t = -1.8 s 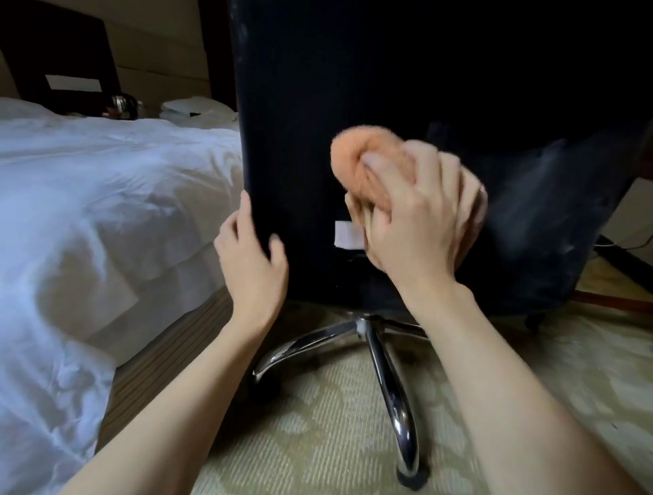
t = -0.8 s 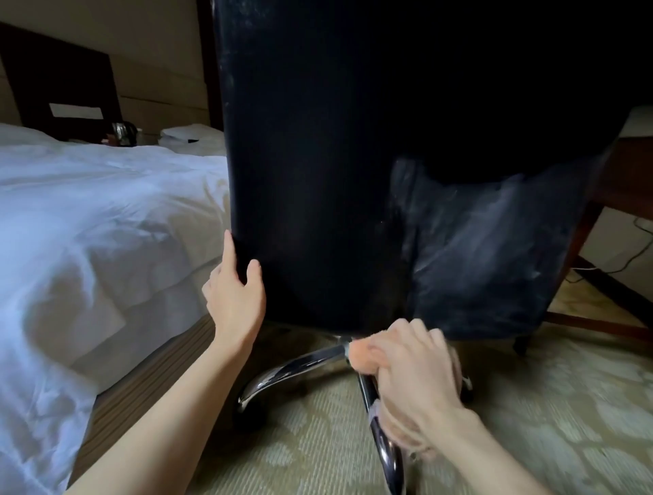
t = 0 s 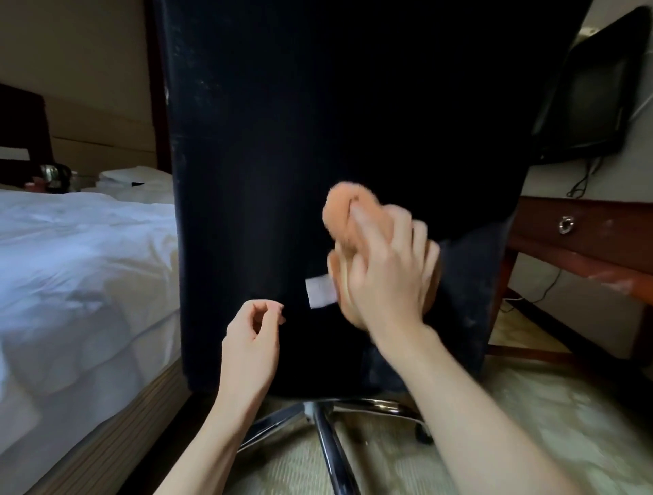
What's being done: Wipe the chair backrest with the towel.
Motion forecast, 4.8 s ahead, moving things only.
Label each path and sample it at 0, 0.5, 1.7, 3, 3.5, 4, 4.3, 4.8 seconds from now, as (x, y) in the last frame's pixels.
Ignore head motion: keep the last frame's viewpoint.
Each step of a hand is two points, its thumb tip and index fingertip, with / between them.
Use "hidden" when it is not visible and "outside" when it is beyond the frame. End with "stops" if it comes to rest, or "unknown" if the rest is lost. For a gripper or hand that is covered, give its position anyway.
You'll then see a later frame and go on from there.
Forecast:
orange towel: (375, 255) (373, 368) (359, 418) (365, 264) (330, 371) (347, 393) (373, 322) (379, 385)
black swivel office chair: (347, 240) (352, 241) (345, 254) (329, 251) (327, 256) stops
left hand: (271, 306)/(283, 308) (273, 307)/(279, 304) (259, 309)/(266, 307) (251, 305)/(232, 293) (257, 312)/(244, 298) (262, 317)/(252, 299) (278, 325)/(270, 306) (303, 329)/(270, 308)
right hand: (357, 250)/(354, 210) (371, 361)/(357, 324) (342, 446)/(321, 400) (341, 263)/(332, 224) (316, 360)/(299, 327) (320, 394)/(303, 376) (364, 321)/(347, 286) (352, 391)/(334, 361)

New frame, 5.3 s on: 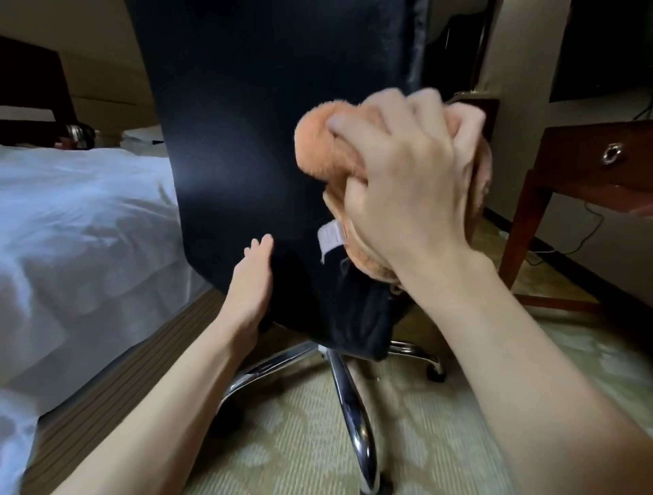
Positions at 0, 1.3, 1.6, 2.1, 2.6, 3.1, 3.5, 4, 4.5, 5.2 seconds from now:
orange towel: (388, 184) (378, 331) (382, 89) (407, 345) (421, 137) (415, 298) (410, 313) (406, 329) outside outside
black swivel office chair: (301, 194) (303, 167) (306, 177) (310, 177) (311, 183) (309, 182) (307, 187) (305, 192) (291, 167) (293, 180)
left hand: (270, 232)/(275, 237) (261, 222)/(273, 229) (283, 226)/(276, 227) (282, 229)/(292, 232) (299, 238)/(290, 231) (318, 239)/(298, 236) unknown
right hand: (368, 164)/(340, 129) (336, 332)/(319, 299) (364, 83)/(333, 57) (378, 335)/(362, 315) (404, 124)/(392, 84) (408, 302)/(389, 269) unknown

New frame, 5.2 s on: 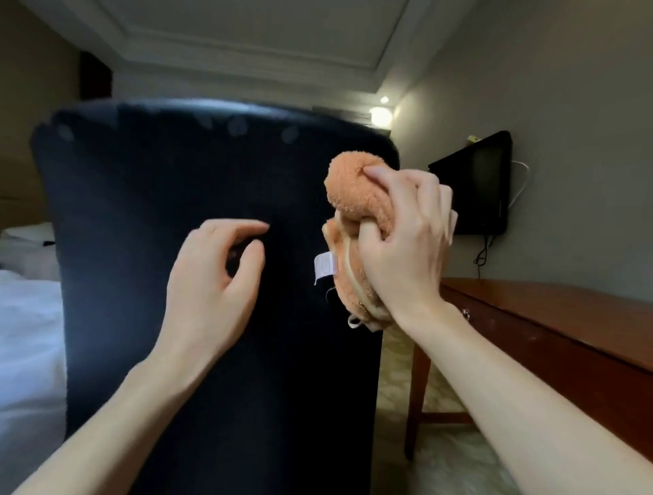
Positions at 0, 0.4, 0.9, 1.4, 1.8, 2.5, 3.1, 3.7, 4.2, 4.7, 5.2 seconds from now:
orange towel: (367, 235) (373, 298) (347, 330) (257, 166) (272, 137) (113, 191) (116, 178) (122, 462) (118, 419) (94, 479) (87, 445)
black swivel office chair: (225, 383) (225, 383) (217, 371) (222, 374) (239, 382) (272, 355) (275, 355) (293, 335) (281, 328) (281, 358) (291, 351)
left hand: (253, 242)/(270, 229) (300, 171)/(305, 109) (247, 121)/(267, 98) (133, 89)/(161, 105) (93, 64)/(119, 97) outside/(104, 40) (16, 30)/(60, 132) outside/(1, 399) (23, 355)/(81, 374) outside/(82, 398) (3, 369)/(84, 390)
right hand: (376, 223)/(372, 175) (384, 281)/(381, 234) (354, 317)/(345, 266) (249, 142)/(268, 92) (280, 117)/(283, 57) (68, 137)/(92, 104) (97, 163)/(99, 123) (72, 493)/(65, 469) (93, 416)/(96, 400) (53, 478)/(52, 466) (56, 463)/(48, 419)

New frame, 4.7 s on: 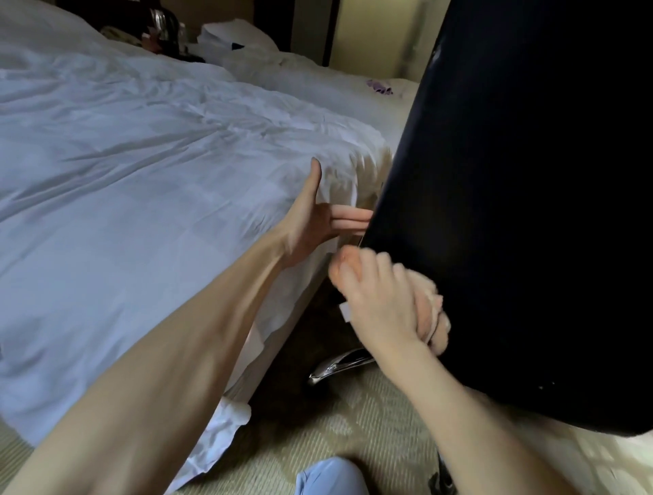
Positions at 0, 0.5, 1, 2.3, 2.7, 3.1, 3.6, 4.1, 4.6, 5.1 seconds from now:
orange towel: (390, 298) (397, 272) (518, 307) (569, 368) (523, 412) outside outside outside outside outside
black swivel office chair: (510, 240) (539, 239) (587, 240) (576, 236) (605, 238) (548, 228) (588, 257) outside (652, 256) (566, 240)
left hand: (317, 164)/(372, 223) (327, 176)/(376, 217) (343, 236)/(348, 262) (414, 211)/(405, 225) (501, 158)/(485, 159) (533, 94)/(452, 129) outside unknown
right hand: (359, 283)/(353, 272) (370, 275)/(368, 237) (496, 303)/(484, 276) (561, 360)/(549, 331) (505, 390)/(493, 375) outside outside outside outside/(642, 171) outside

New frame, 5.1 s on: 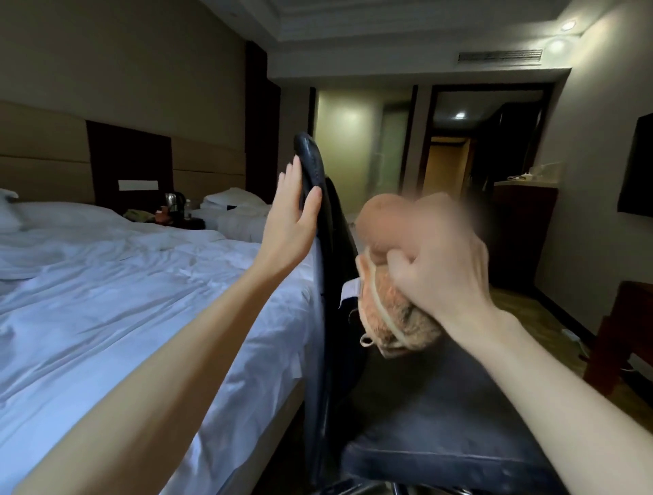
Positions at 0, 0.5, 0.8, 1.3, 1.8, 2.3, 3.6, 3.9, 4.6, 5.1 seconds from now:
orange towel: (403, 278) (327, 257) (349, 356) (334, 269) (340, 369) (321, 301) (348, 415) (330, 332) (327, 346) (335, 433)
black swivel office chair: (372, 357) (335, 333) (345, 324) (332, 310) (327, 304) (332, 313) (341, 323) (338, 325) (334, 334) (343, 345)
left hand: (315, 189)/(295, 158) (273, 221)/(280, 175) (273, 230)/(276, 187) (268, 231)/(277, 196) (263, 229)/(278, 197) (276, 288)/(291, 260) (294, 284)/(291, 271) (299, 296)/(295, 274) (272, 275)/(294, 275) (279, 275)/(298, 284)
right hand: (395, 246)/(391, 210) (317, 231)/(313, 196) (335, 351)/(328, 326) (320, 253)/(304, 218) (325, 361)/(316, 333) (311, 286)/(314, 248) (332, 394)/(325, 363) (324, 310)/(323, 269) (325, 321)/(330, 277) (324, 414)/(323, 377)

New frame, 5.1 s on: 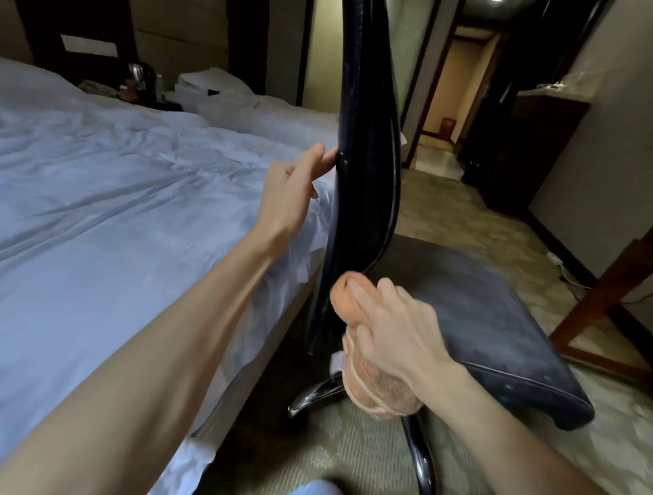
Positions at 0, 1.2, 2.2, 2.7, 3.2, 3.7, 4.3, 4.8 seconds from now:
orange towel: (375, 347) (339, 311) (328, 350) (318, 342) (328, 340) (330, 388) (365, 401) (407, 360)
black swivel office chair: (403, 250) (409, 263) (396, 260) (395, 255) (399, 261) (396, 274) (405, 272) (425, 239)
left hand: (320, 147)/(346, 165) (323, 152)/(346, 155) (335, 199)/(337, 203) (319, 205)/(331, 209) (324, 214)/(342, 216) (331, 216)/(338, 216) (333, 218)/(337, 216) (344, 215)/(344, 214)
right hand: (364, 327)/(360, 287) (335, 303)/(352, 250) (317, 329)/(331, 293) (298, 343)/(308, 311) (310, 343)/(319, 318) (325, 392)/(314, 350) (346, 393)/(336, 350) (408, 335)/(420, 284)

